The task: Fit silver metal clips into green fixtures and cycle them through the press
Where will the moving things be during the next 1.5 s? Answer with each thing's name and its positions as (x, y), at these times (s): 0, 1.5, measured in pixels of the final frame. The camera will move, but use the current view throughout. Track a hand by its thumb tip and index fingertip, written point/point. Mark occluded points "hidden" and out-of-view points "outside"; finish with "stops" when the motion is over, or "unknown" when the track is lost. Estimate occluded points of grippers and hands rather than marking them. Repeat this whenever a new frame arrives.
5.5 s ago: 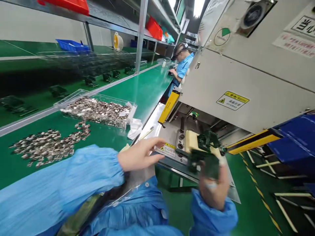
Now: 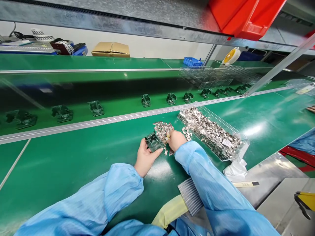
green plastic fixture: (154, 142) (158, 152)
left hand: (163, 148)/(153, 139) (169, 162)/(157, 148)
right hand: (169, 139)/(168, 138) (171, 165)/(170, 165)

